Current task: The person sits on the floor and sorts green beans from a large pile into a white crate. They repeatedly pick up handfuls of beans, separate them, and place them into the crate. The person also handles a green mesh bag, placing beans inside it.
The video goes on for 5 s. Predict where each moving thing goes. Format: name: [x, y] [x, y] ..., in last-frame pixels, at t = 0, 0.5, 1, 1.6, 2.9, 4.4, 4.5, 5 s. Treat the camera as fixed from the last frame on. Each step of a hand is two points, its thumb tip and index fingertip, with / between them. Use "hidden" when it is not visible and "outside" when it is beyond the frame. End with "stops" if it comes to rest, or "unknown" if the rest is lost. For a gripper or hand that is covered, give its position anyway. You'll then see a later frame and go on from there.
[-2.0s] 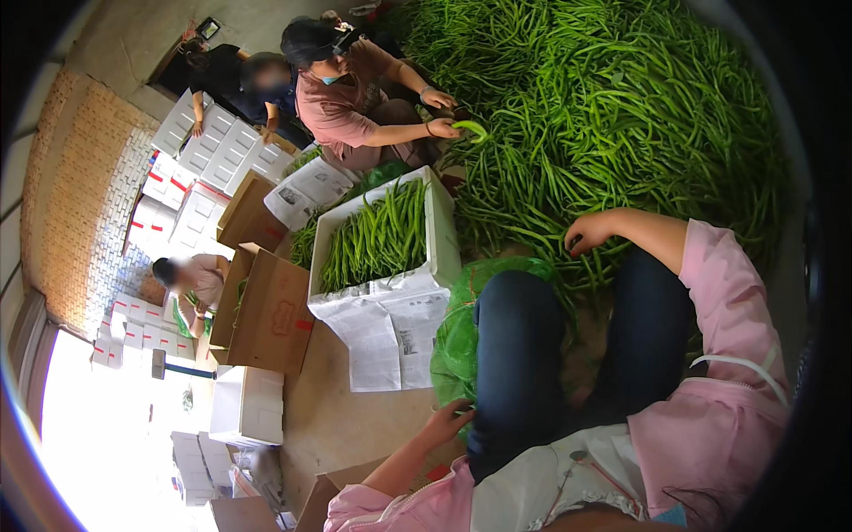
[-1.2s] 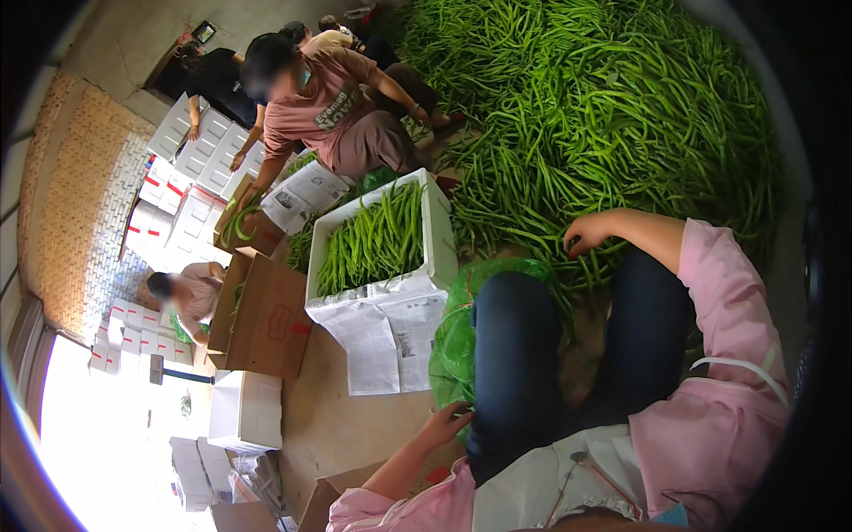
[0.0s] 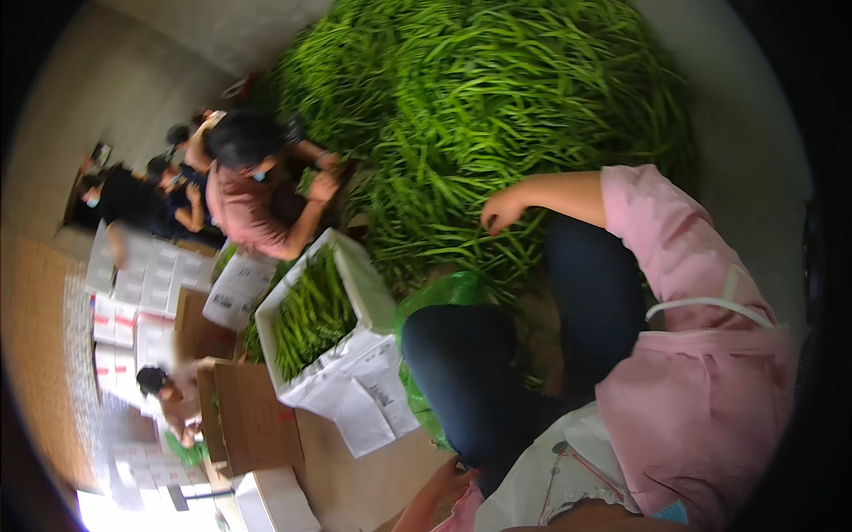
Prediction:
bunch of long green beans: hidden hidden hidden [463, 234] [451, 234] [473, 219] [471, 218] [455, 249]
left hand: [480, 471]/[465, 459] [418, 427]/[413, 415] [445, 232]/[447, 229] [459, 232]/[466, 232] [447, 229]/[453, 225] [475, 250]/[472, 237] [472, 247]/[469, 233] [462, 243]/[464, 241]
right hand: [490, 236]/[491, 232] [543, 203]/[545, 204] [485, 123]/[492, 129] [470, 248]/[477, 257] [477, 262]/[478, 259] [472, 189]/[467, 183] [472, 190]/[467, 184] [505, 180]/[506, 165]

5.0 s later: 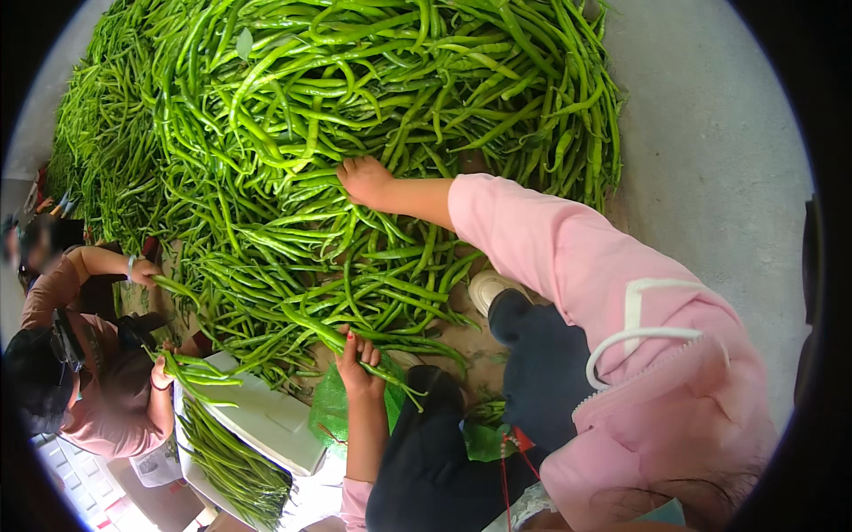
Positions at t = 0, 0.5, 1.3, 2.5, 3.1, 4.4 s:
bunch of long green beans: [343, 347] [304, 365] [330, 364] [333, 361] [350, 349] [277, 369]
left hand: [347, 336]/[347, 327] [317, 349]/[312, 345] [329, 347]/[326, 343] [334, 346]/[336, 340] [359, 342]/[350, 332] [306, 357]/[294, 348]
right hand: [355, 196]/[348, 173] [383, 240]/[361, 218] [358, 272]/[369, 278] [367, 271]/[355, 269] [344, 308]/[319, 298] [316, 231]/[309, 218]

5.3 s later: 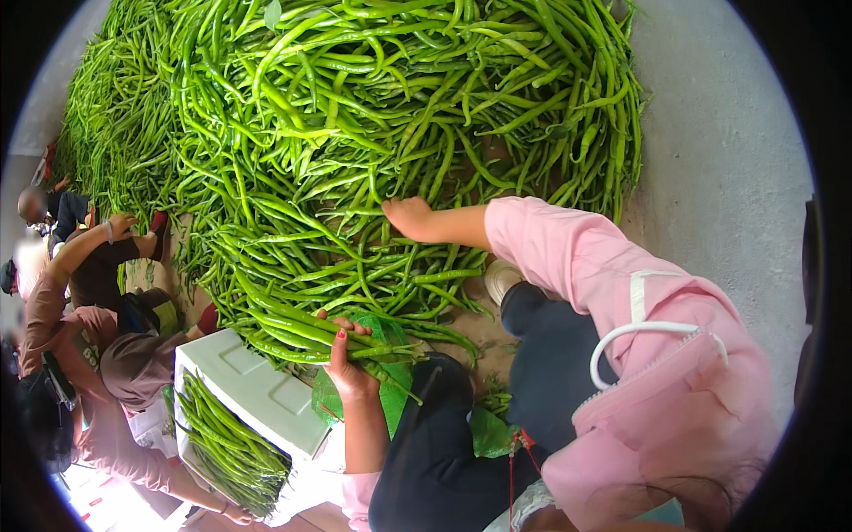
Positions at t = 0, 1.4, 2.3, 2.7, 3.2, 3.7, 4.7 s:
bunch of long green beans: [326, 340] [333, 343] [335, 346] [339, 340] [365, 326] [343, 332] [365, 314]
left hand: [340, 335]/[320, 314] [348, 339]/[328, 323] [358, 330]/[346, 323] [352, 332]/[340, 326] [369, 327]/[358, 310] [364, 328]/[351, 317] [403, 330]/[387, 308]
right hand: [390, 226]/[386, 216] [415, 261]/[414, 246] [352, 196]/[338, 188] [396, 239]/[393, 237] [365, 322]/[353, 316] [388, 222]/[394, 217] [379, 275]/[376, 274]

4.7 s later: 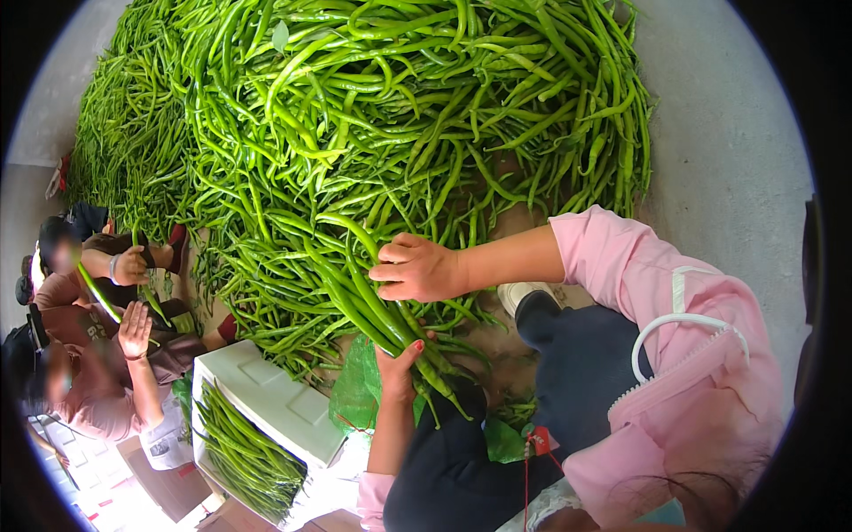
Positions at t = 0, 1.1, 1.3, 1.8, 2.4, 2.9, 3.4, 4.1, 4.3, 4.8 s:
bunch of long green beans: [383, 326] [204, 509] [224, 481] [242, 472] hidden hidden hidden hidden hidden hidden
bunch of long green beans: hidden hidden hidden hidden hidden hidden [448, 260] [369, 310] [370, 309] [379, 310]
green mesh bag: [359, 388] [359, 388] [359, 388] [359, 388] [359, 388] [381, 389] [371, 402] [357, 398] stops
left hand: [420, 342]/[405, 320] [231, 504]/[221, 502] [243, 477]/[240, 473] [245, 470]/[236, 476] [212, 446]/[196, 447] [410, 394]/[410, 377] [383, 393]/[379, 381] [398, 331]/[392, 312] [397, 332]/[392, 308] [407, 329]/[394, 308]
right hand: [398, 290]/[394, 288] [519, 287]/[511, 289] [544, 273]/[537, 274] [535, 279]/[527, 277] [511, 262]/[505, 258] [412, 136]/[419, 144] [443, 282]/[446, 291] [431, 310]/[430, 319] [430, 314]/[427, 325] [429, 335]/[422, 336]

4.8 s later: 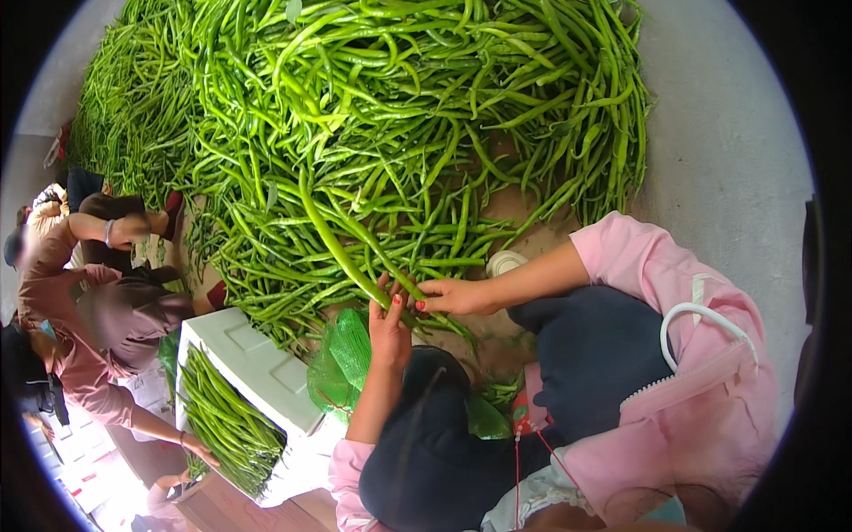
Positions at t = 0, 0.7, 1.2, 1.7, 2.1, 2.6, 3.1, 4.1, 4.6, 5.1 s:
bunch of long green beans: [370, 277] [370, 295] [352, 301] [364, 298] [359, 299] [365, 304] [359, 311] [369, 303] [383, 303] [389, 305]
left hand: [397, 297]/[385, 276] [381, 297]/[384, 295] [378, 297]/[368, 285] [382, 303]/[374, 288] [385, 301]/[385, 291] [378, 309]/[371, 285] [384, 311]/[372, 294] [389, 299]/[387, 297] [411, 302]/[397, 293] [410, 301]/[393, 291]
right hand: [417, 304]/[410, 306] [418, 284]/[413, 296] [428, 221]/[425, 211] [425, 176]/[415, 163] [424, 231]/[421, 222] [403, 193]/[407, 188] [408, 140]/[425, 148] [427, 239]/[434, 212] [403, 259]/[405, 240] [410, 285]/[411, 270]

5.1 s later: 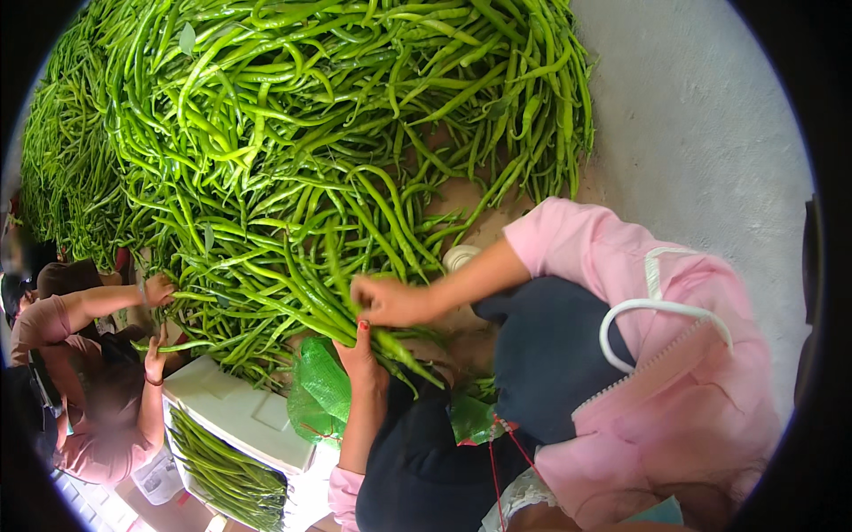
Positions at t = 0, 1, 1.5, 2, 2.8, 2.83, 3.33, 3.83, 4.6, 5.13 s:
bunch of long green beans: [346, 330] [339, 328] [338, 332] [337, 324] [328, 332] [325, 335] [305, 356] [308, 349] [309, 342] [301, 350]
small handful of long green beans: hidden hidden hidden hidden hidden hidden [331, 200] [338, 203] [342, 221] [293, 256]
left hand: [366, 322]/[347, 314] [361, 324]/[350, 315] [361, 326]/[348, 317] [364, 322]/[349, 311] [347, 331]/[345, 321] [343, 334]/[341, 324] [320, 346]/[322, 336] [324, 341]/[321, 333] [322, 336]/[325, 327] [314, 346]/[317, 335]
right hand: [362, 306]/[361, 289] [397, 229]/[399, 203] [365, 239]/[375, 247] [354, 255]/[346, 244] [343, 159]/[329, 157] [340, 163]/[328, 161] [384, 251]/[372, 254] [343, 213]/[343, 193] [371, 239]/[374, 219] [341, 264]/[335, 256]

